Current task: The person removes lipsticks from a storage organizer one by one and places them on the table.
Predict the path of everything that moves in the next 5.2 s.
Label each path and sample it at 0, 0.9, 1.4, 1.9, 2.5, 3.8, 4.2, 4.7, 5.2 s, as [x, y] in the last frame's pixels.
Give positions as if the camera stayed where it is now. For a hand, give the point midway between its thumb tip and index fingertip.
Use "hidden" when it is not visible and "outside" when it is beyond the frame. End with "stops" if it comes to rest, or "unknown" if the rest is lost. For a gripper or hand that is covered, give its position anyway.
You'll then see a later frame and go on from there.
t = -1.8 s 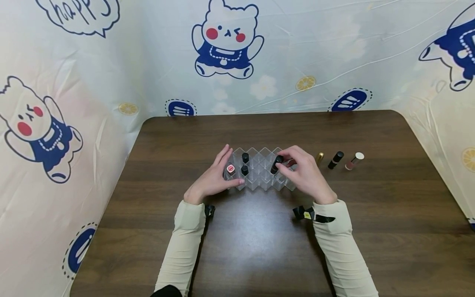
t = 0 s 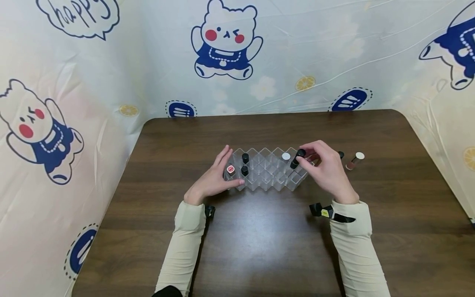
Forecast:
long black lipstick: [298, 158] [336, 153] [355, 150] [376, 150] [386, 152] [381, 155] [376, 157] [373, 160] [373, 160]
right hand: [293, 155] [332, 147] [353, 144] [377, 144] [388, 145] [381, 149] [376, 152] [374, 154] [372, 154]

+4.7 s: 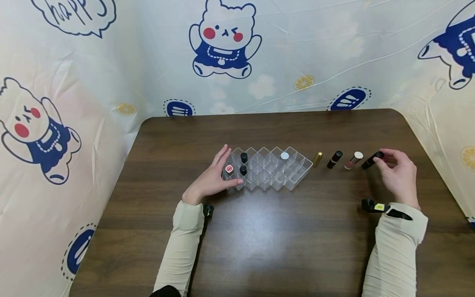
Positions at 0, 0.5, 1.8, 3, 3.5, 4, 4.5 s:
right hand: [372, 154] [371, 154] [374, 152] [355, 142] [321, 140] [289, 149] [280, 156]

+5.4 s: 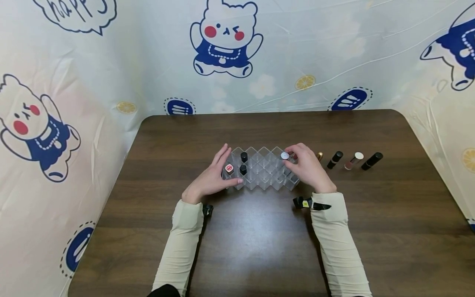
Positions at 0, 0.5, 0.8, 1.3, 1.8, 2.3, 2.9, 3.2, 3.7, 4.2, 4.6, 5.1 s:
right hand: [277, 158] [277, 157] [277, 157] [277, 157] [277, 155] [277, 156] [277, 156] [277, 156] [277, 155] [278, 153] [279, 150] [280, 148]

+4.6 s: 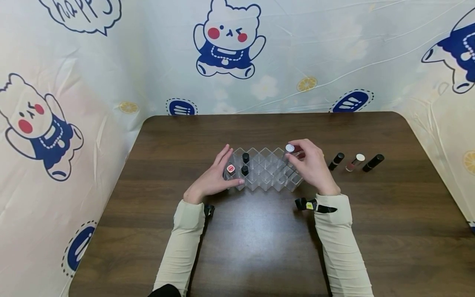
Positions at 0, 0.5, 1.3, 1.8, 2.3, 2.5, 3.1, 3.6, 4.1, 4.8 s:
silver lipstick with white top: [287, 153] [288, 152] [287, 154] [291, 153] [299, 155] [303, 155] [313, 158] [323, 160] [329, 163] [327, 166]
right hand: [281, 151] [282, 149] [280, 152] [285, 152] [293, 153] [296, 153] [308, 156] [317, 157] [324, 161] [321, 166]

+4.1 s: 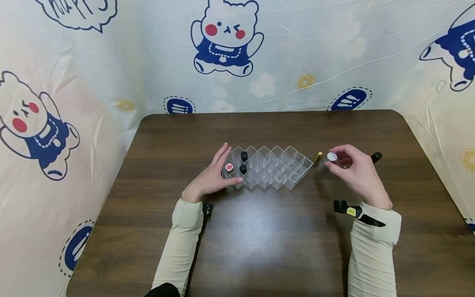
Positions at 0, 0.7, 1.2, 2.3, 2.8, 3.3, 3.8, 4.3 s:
silver lipstick with white top: [327, 161] [325, 164] [323, 171] [321, 176] stops
right hand: [323, 159] [320, 164] [317, 169] [315, 175] [315, 176] [315, 175] [314, 174] [321, 162]

